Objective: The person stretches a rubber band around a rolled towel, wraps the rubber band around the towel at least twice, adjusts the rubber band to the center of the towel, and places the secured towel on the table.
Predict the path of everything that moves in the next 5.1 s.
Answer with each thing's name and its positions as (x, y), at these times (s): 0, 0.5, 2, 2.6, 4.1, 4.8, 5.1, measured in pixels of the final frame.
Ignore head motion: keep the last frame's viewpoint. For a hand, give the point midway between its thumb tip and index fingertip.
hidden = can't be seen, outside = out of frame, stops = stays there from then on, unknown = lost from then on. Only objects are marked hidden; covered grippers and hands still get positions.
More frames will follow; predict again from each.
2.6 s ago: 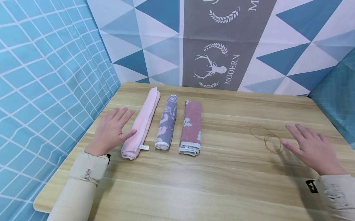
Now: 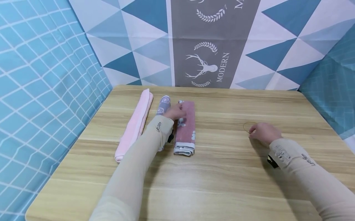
dusty rose patterned towel: (186, 128) (186, 128) (194, 125) (197, 120) (208, 125) (210, 126) (212, 128)
thin yellow rubber band: (249, 127) (249, 127) (248, 126) (249, 122) (259, 110) (251, 113) (248, 107)
left hand: (181, 109) (183, 113) (198, 111) (199, 107) (209, 119) (211, 120) (214, 125)
right hand: (248, 136) (248, 135) (249, 133) (253, 122) (254, 105) (249, 99) (245, 95)

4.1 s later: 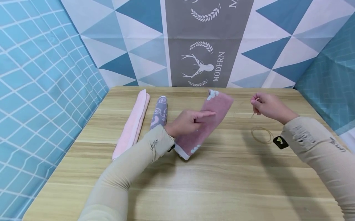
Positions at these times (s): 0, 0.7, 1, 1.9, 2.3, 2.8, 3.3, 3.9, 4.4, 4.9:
dusty rose patterned towel: (204, 125) (206, 126) (208, 128) (205, 127) (201, 120) (201, 117) (202, 117) (202, 115) (199, 112) (195, 109)
thin yellow rubber band: (254, 109) (246, 112) (243, 106) (226, 99) (219, 94) (217, 94) (215, 98) (212, 98) (210, 94) (204, 98)
left hand: (205, 119) (207, 120) (210, 124) (209, 122) (203, 113) (201, 112) (203, 100) (202, 98) (199, 97) (190, 92)
right hand: (250, 104) (245, 99) (240, 95) (224, 92) (225, 96) (227, 100) (218, 105) (216, 105) (217, 101) (214, 107)

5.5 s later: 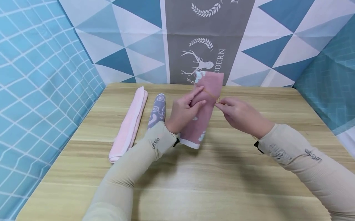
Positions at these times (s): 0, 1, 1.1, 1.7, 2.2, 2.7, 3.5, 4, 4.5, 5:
dusty rose patterned towel: (202, 110) (190, 105) (189, 105) (187, 103) (189, 103) (193, 108) (199, 117) (200, 120) (202, 124) (198, 126)
thin yellow rubber band: (210, 96) (203, 96) (200, 97) (203, 92) (210, 86) (209, 98) (213, 106) (215, 108) (220, 111) (219, 119)
left hand: (201, 94) (187, 85) (187, 84) (185, 84) (188, 86) (195, 93) (207, 104) (207, 109) (210, 113) (213, 114)
right hand: (218, 108) (211, 111) (210, 118) (223, 104) (243, 88) (220, 101) (211, 111) (209, 112) (212, 114) (213, 116)

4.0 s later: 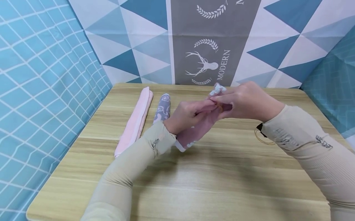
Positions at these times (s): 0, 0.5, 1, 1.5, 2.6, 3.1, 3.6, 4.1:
dusty rose patterned towel: (203, 120) (205, 123) (202, 125) (200, 133) (200, 131) (209, 136) (204, 134) (206, 128)
thin yellow rubber band: (219, 107) (223, 111) (222, 118) (217, 124) (207, 116) (216, 124) (217, 120) (217, 115)
left hand: (211, 109) (214, 112) (217, 114) (211, 131) (201, 113) (212, 127) (210, 120) (209, 109)
right hand: (213, 112) (215, 113) (216, 115) (220, 124) (223, 133) (215, 135) unknown

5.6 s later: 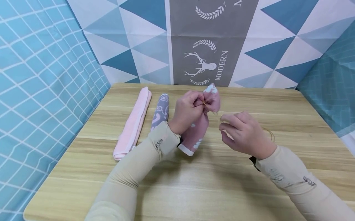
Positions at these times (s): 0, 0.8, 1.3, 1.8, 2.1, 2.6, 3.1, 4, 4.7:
dusty rose patterned towel: (199, 122) (201, 122) (200, 122) (195, 116) (202, 120) (207, 121) (208, 122) (204, 111) (208, 115)
thin yellow rubber band: (210, 109) (212, 111) (211, 106) (202, 96) (211, 102) (214, 100) (215, 101) (206, 88) (212, 95)
left hand: (198, 102) (201, 103) (200, 104) (196, 98) (203, 102) (209, 100) (211, 104) (199, 91) (204, 96)
right hand: (222, 128) (229, 136) (243, 117) (261, 105) (232, 103) (219, 101) (216, 100) (204, 114) (213, 89)

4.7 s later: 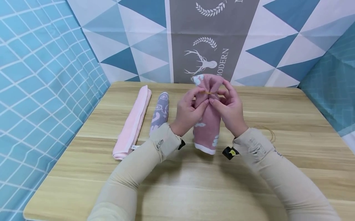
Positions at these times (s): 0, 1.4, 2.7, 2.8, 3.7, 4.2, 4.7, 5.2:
dusty rose patterned towel: (208, 115) (204, 122) (208, 126) (208, 126) (213, 130) stops
thin yellow rubber band: (212, 94) (193, 109) (192, 118) (192, 118) (193, 120) (194, 121) (196, 123) (198, 123)
left hand: (204, 95) (190, 100) (189, 115) (189, 115) (190, 114) stops
right hand: (213, 88) (209, 130) (219, 132) (219, 133) (209, 116) (195, 120) (198, 120) (201, 122)

